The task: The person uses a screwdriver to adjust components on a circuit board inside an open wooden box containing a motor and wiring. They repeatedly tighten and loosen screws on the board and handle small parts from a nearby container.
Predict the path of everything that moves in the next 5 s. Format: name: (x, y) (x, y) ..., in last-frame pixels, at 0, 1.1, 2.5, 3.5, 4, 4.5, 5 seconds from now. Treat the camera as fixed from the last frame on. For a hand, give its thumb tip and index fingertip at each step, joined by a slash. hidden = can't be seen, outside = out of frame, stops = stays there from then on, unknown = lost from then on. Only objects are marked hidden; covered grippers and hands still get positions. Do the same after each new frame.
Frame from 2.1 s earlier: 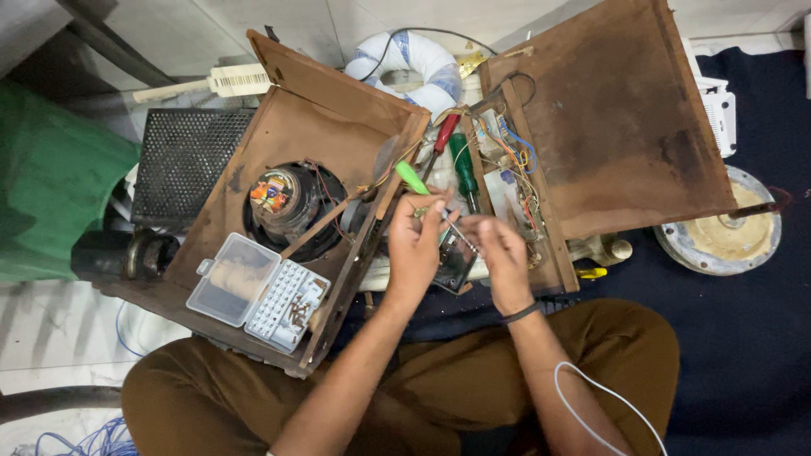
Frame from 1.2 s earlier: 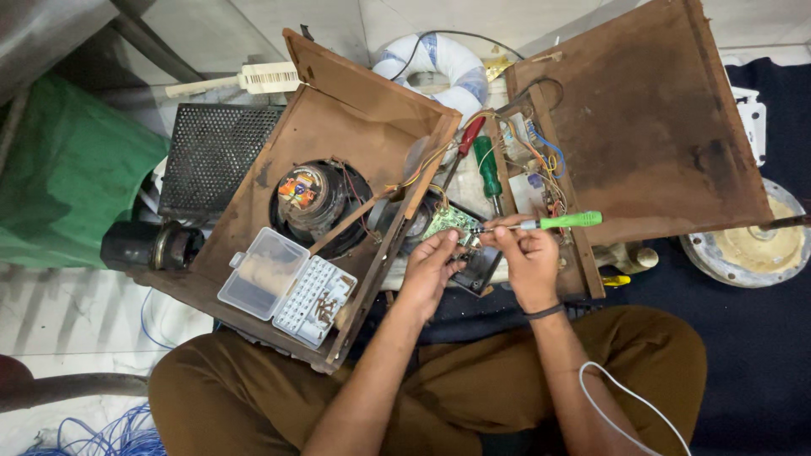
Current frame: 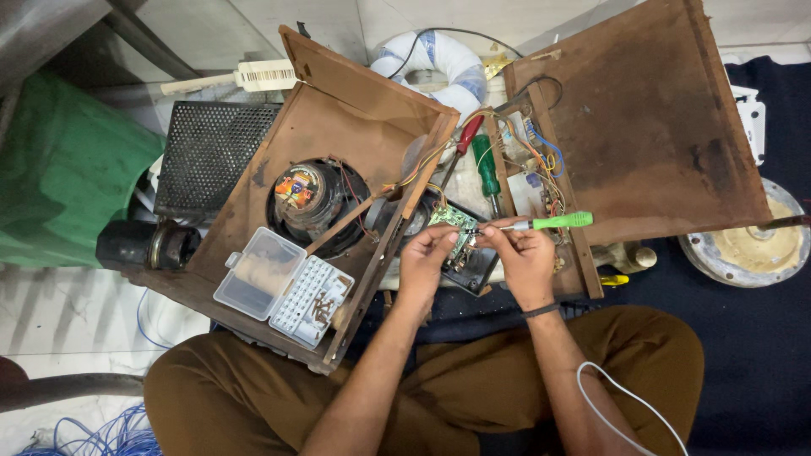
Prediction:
light green screwdriver: (537, 223) (545, 220) (508, 198) (495, 201) (489, 200) (480, 206) (482, 198)
left hand: (455, 237)/(458, 231) (449, 240)/(453, 228) (448, 260)/(461, 231) (448, 256)/(459, 233) (446, 235)/(457, 218) (478, 215)/(475, 196) (470, 212)/(472, 194)
right hand: (490, 231)/(488, 227) (500, 219)/(506, 217) (479, 209)/(491, 213) (473, 211)/(482, 208) (470, 212)/(485, 213) (476, 220)/(480, 209) (477, 208)/(473, 174)

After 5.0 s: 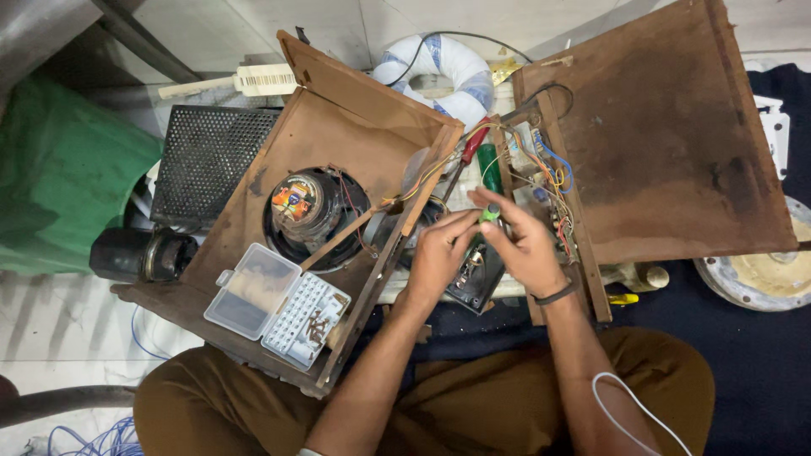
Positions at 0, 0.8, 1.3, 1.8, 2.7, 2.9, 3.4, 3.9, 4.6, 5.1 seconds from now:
right hand: (484, 228)/(480, 192) (471, 229)/(489, 217) (475, 230)/(501, 225) (481, 229)/(478, 207) (474, 227)/(478, 213) (473, 226)/(507, 230) (477, 228)/(474, 212) (472, 233)/(485, 217) (468, 230)/(499, 222) (477, 227)/(492, 219)

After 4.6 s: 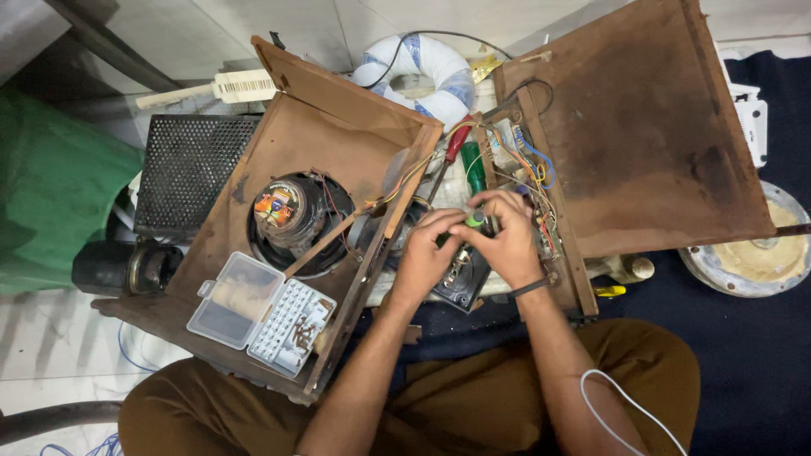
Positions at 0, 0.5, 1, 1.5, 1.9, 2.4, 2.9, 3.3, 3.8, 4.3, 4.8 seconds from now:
light green screwdriver: (475, 220) (471, 216) (475, 223) (476, 216) (467, 218) (470, 216) (471, 219) (471, 218) (494, 208) (490, 205) (481, 209)
left hand: (463, 234)/(466, 213) (461, 227)/(463, 211) (467, 235)/(470, 216) (471, 236)/(468, 211) (467, 232)/(465, 215) (464, 232)/(466, 218) (467, 233)/(466, 215) (462, 232)/(465, 219) (439, 249)/(449, 229) (408, 279)/(421, 264) (403, 286)/(420, 256)
right hand: (454, 229)/(484, 220) (463, 226)/(478, 217) (461, 231)/(452, 207) (462, 228)/(472, 213) (462, 233)/(455, 213) (459, 228)/(469, 212) (465, 231)/(455, 208) (462, 229)/(464, 214) (481, 216)/(481, 207) (478, 216)/(469, 208) (469, 222)/(464, 214)

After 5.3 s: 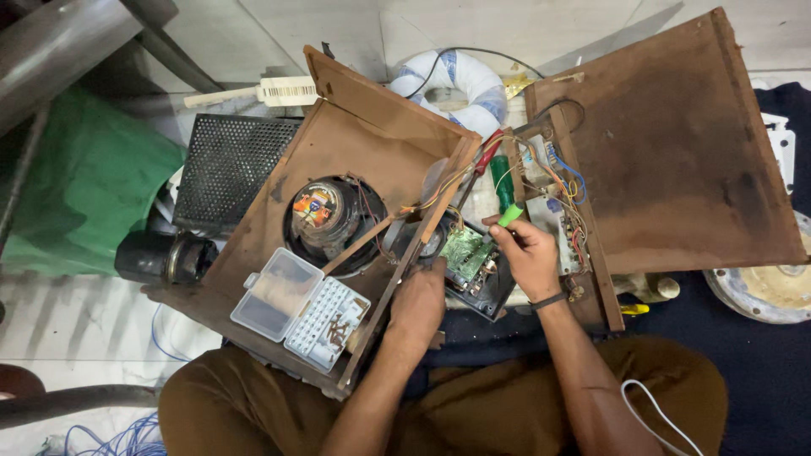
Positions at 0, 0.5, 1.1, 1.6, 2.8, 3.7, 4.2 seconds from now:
light green screwdriver: (506, 220) (489, 243) (420, 277) (377, 279) (393, 234) (419, 162) (421, 153)
clear plastic screw case: (300, 309) (300, 309) (300, 309) (292, 292) (308, 241) (366, 167) (373, 160)
left hand: (431, 283)/(438, 267) (435, 278)/(445, 252) (393, 292)/(400, 265) (326, 319)/(321, 285) (329, 260)/(332, 235) (381, 210)/(383, 184) (390, 199)/(394, 179)
right hand: (493, 230)/(488, 222) (486, 250)/(479, 238) (404, 282)/(411, 265) (361, 290)/(367, 277) (375, 237)/(377, 225) (418, 167)/(425, 163) (417, 158)/(417, 145)

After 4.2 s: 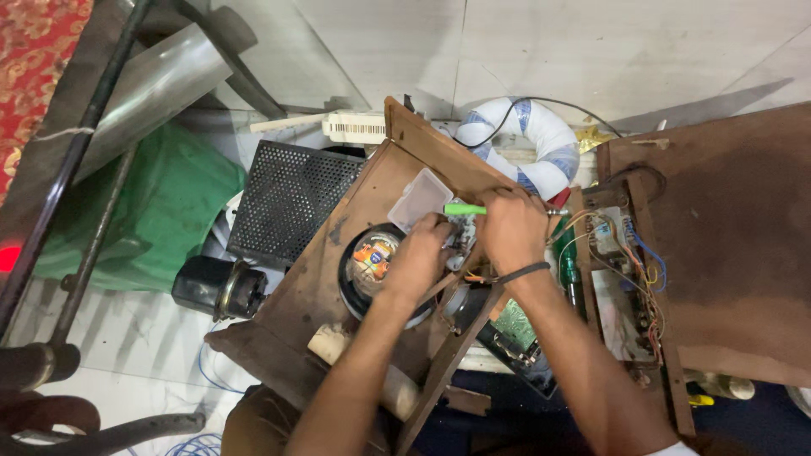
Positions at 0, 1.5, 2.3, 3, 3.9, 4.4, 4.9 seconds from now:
thin wooden strip: (438, 286) hidden (368, 301) (371, 321) (365, 312) (364, 308) (368, 293)
left hand: (446, 252)/(453, 231) (453, 275)/(452, 267) (448, 266)/(442, 257) (442, 262)/(437, 257) (438, 260)/(431, 246) (438, 262)/(432, 242) (437, 266)/(432, 244)
right hand: (481, 215)/(483, 201) (483, 208)/(482, 187) (482, 211)/(481, 196) (466, 218)/(468, 201) stops

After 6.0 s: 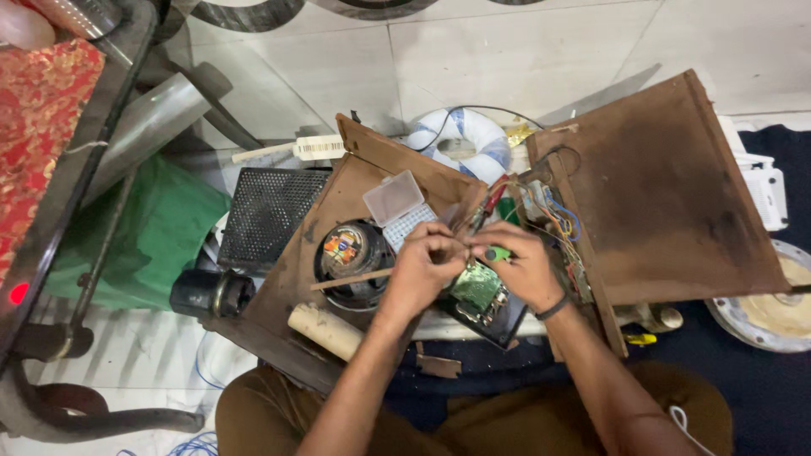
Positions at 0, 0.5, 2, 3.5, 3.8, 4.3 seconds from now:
light green screwdriver: (501, 255) (521, 292) (500, 289) (490, 300) stops
left hand: (464, 260)/(462, 251) (485, 289)/(486, 287) (454, 318)/(458, 303) stops
right hand: (479, 252)/(471, 237) (497, 291)/(494, 280) (486, 297)/(487, 287) (478, 306)/(480, 296) stops

